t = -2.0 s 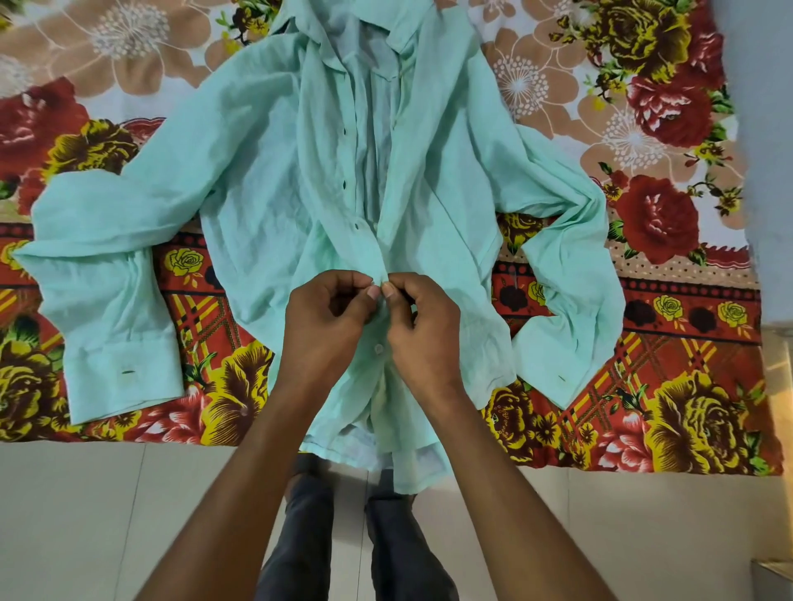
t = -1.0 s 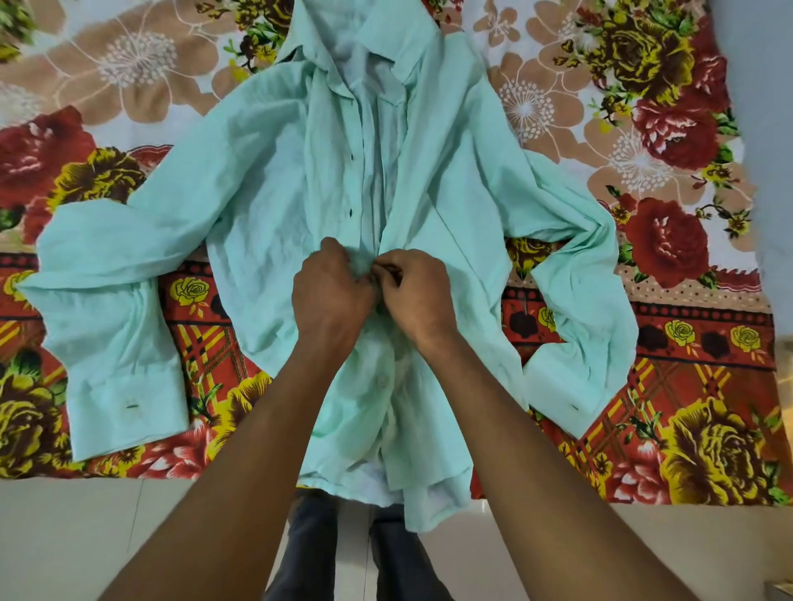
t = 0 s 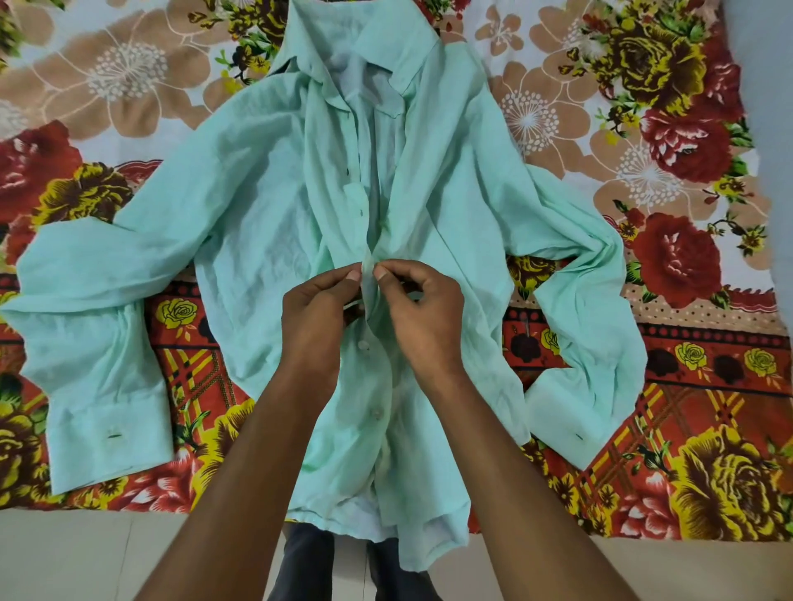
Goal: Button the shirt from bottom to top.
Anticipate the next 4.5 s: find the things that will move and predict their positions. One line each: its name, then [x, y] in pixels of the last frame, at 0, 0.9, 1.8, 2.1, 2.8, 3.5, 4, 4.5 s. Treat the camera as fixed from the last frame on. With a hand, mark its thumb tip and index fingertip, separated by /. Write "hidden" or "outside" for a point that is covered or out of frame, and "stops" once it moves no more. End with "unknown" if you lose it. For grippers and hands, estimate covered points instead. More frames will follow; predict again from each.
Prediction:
left hand: [358, 281]/[370, 271] [357, 232]/[334, 244] [366, 200]/[357, 214] [373, 220]/[349, 218] [353, 209]/[364, 199] [364, 200]/[366, 203] [366, 149]/[343, 156] [345, 146]/[347, 153]
right hand: [385, 270]/[380, 267] [385, 258]/[382, 256] [379, 216]/[372, 212] [395, 212]/[393, 208] [376, 201]/[374, 202] [381, 191]/[375, 198] [374, 150]/[372, 151] [371, 153]/[379, 158]

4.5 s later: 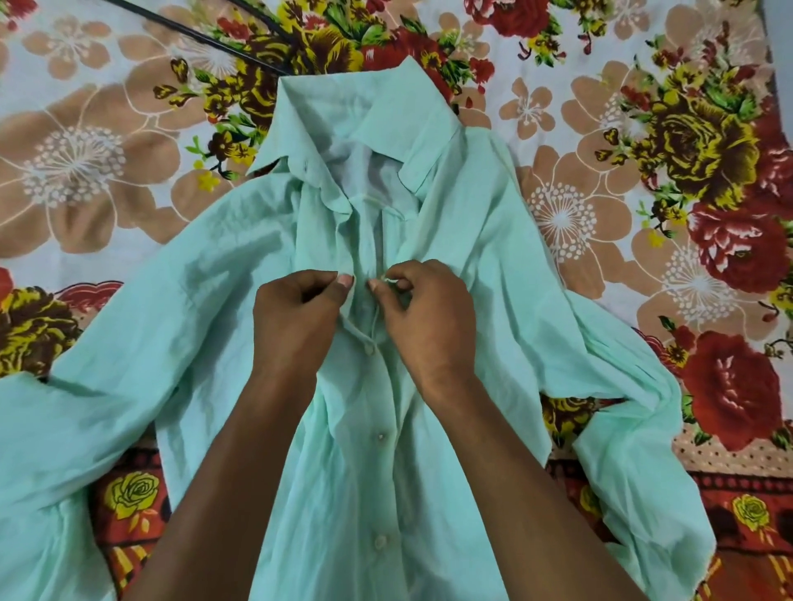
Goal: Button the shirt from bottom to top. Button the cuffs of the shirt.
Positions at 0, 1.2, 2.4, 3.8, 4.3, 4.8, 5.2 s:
mint green button-up shirt: [369, 434] [372, 430] [380, 410] [385, 408] [385, 413] [384, 425] [384, 425]
left hand: [348, 274]/[351, 285] [376, 276]/[376, 275] [351, 201]/[339, 201] [380, 206]/[361, 183] [382, 210]/[349, 194] [351, 240]/[348, 206] [368, 393]/[367, 345]
right hand: [379, 275]/[388, 275] [387, 270]/[378, 272] [416, 208]/[420, 188] [391, 205]/[392, 202] [401, 201]/[401, 202] [379, 247]/[377, 217] [422, 389]/[413, 348]

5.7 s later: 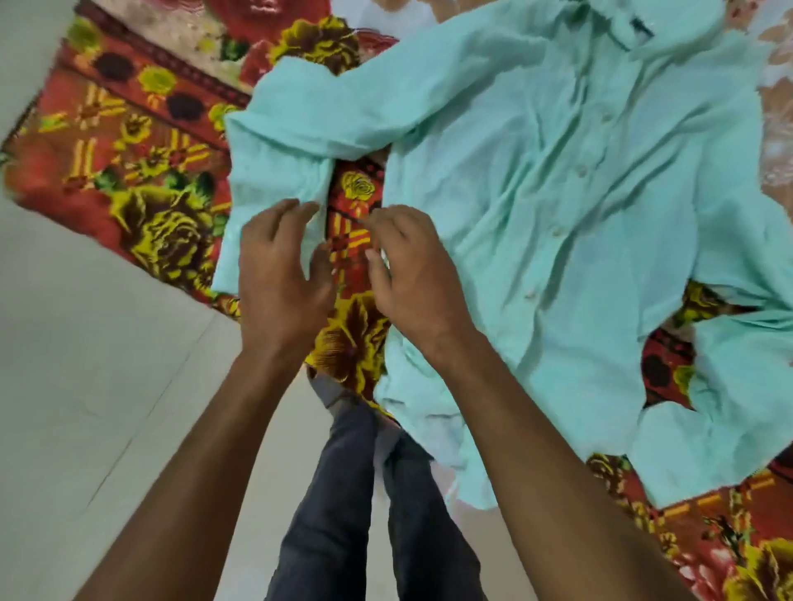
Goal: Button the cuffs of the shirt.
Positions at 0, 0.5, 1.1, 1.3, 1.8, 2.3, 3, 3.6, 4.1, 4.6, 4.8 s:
mint green button-up shirt: [558, 229] [531, 247] [516, 248] [513, 247] [503, 249] [497, 255] [512, 254] [572, 252] [589, 266] [624, 284] [614, 287]
left hand: [318, 249]/[310, 208] [248, 268]/[247, 231] [260, 270]/[262, 261] [262, 269]/[254, 267] [266, 273]/[248, 259] [263, 282]/[235, 267] [274, 281]/[241, 258] [658, 358]/[670, 325] [662, 437]/[664, 408] [698, 476]/[705, 431] [669, 485]/[686, 431]
right hand: [381, 254]/[372, 225] [263, 301]/[284, 263] [290, 265]/[289, 261] [287, 261]/[290, 255] [278, 273]/[275, 265] [287, 276]/[284, 275] [290, 262]/[294, 279] [699, 373]/[733, 344] [686, 466]/[709, 460] [723, 472]/[727, 455] [695, 481]/[714, 453]

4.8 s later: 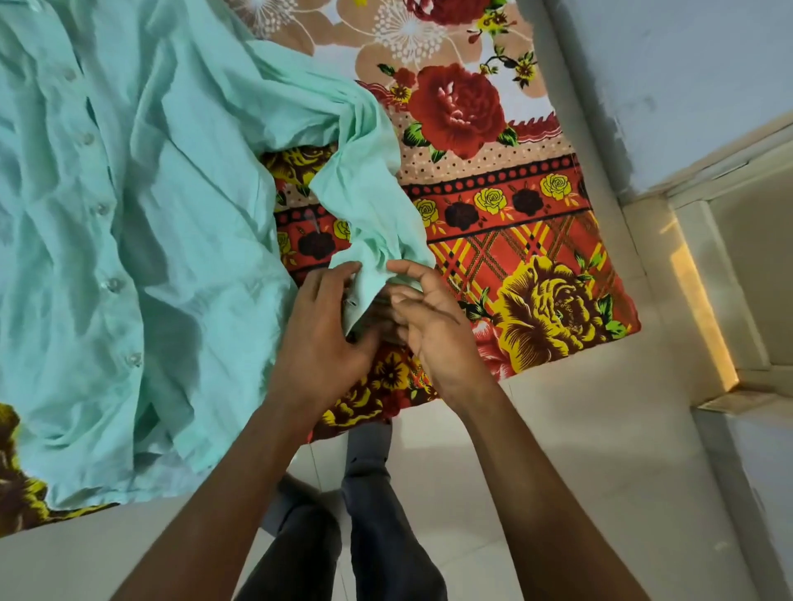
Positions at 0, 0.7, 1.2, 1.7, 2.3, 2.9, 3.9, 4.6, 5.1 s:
mint green button-up shirt: [124, 221] [123, 223] [128, 221] [130, 220] [135, 220] [133, 217] [129, 221] [136, 221] [159, 181]
left hand: [383, 322]/[359, 270] [367, 304]/[369, 295] [375, 304]/[387, 295] [365, 295]/[376, 292] [364, 319]/[387, 294] [371, 305]/[384, 293] [381, 301]/[392, 297] [389, 301]/[391, 304] [210, 146]/[199, 129]
right hand: [394, 301]/[385, 268] [401, 314]/[397, 307] [393, 307]/[399, 294] [387, 307]/[413, 312] [401, 305]/[422, 316] [396, 301]/[418, 310] [413, 302]/[431, 312] [409, 302]/[437, 304] [315, 223]/[311, 193]

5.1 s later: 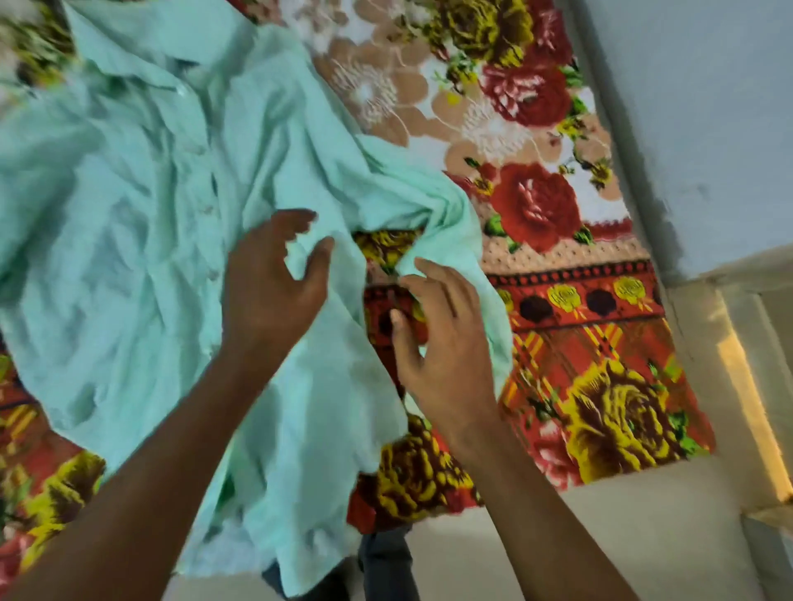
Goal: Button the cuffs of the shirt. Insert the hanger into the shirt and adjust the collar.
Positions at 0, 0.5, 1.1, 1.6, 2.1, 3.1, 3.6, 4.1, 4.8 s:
mint green button-up shirt: [211, 279] [211, 279] [211, 279] [211, 279] [211, 279] [181, 184] [159, 179] [186, 211] [184, 211]
black plastic hanger: hidden outside outside outside outside outside [121, 14] [98, 3] outside
left hand: [324, 236]/[314, 217] [107, 101]/[54, 72] [99, 104]/[52, 72] [104, 109]/[58, 73] [77, 81]/[29, 49] outside outside outside outside
right hand: [405, 311]/[406, 283] [149, 106]/[123, 71] outside outside outside outside [204, 43]/outside [215, 24]/[221, 19] [202, 13]/[221, 20]

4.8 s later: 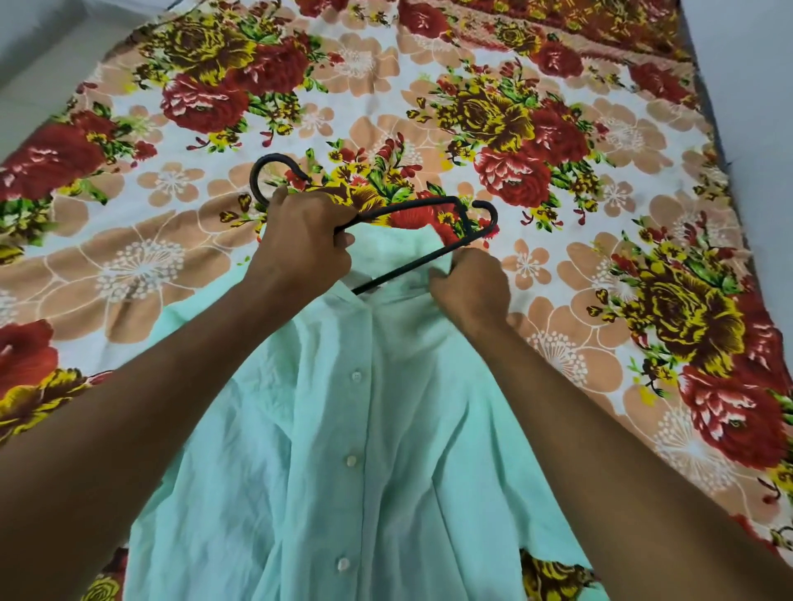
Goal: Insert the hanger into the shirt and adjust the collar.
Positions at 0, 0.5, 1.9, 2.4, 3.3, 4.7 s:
mint green button-up shirt: [353, 477] [369, 471] [389, 441] [392, 441] [377, 449] hidden
black plastic hanger: [353, 254] [368, 252] [403, 255] [398, 256] [403, 252] hidden
left hand: [338, 232]/[339, 226] [355, 258]/[354, 253] [348, 305]/[336, 259] [345, 304]/[331, 267] [283, 241]/[288, 229] unknown
right hand: [435, 270]/[447, 277] [514, 243]/[516, 245] [402, 191]/[411, 191] [421, 235]/[455, 210] [456, 256]/[463, 261] unknown

